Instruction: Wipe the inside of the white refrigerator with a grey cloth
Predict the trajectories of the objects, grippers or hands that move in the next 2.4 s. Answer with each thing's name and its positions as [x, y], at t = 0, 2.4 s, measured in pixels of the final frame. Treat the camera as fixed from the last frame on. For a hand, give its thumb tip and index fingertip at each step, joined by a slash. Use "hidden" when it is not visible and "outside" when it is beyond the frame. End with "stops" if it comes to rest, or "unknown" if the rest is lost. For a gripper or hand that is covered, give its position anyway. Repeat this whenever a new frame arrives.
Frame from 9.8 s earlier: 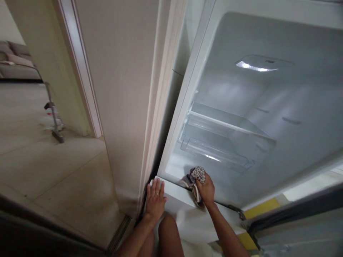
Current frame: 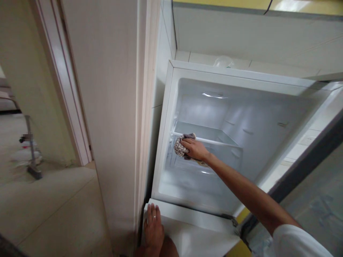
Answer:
grey patterned cloth: [183, 146] [208, 148]
right hand: [185, 149]/[179, 142] [213, 142]/[209, 143]

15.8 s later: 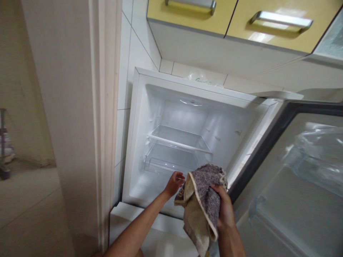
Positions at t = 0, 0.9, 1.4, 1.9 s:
grey patterned cloth: [203, 202] [207, 139] [208, 128] [213, 130]
left hand: [184, 180]/[182, 176] [140, 208]/[145, 209] unknown
right hand: [209, 184]/[206, 183] [203, 133]/[203, 130] [201, 123]/[200, 124] [211, 119]/[212, 120]

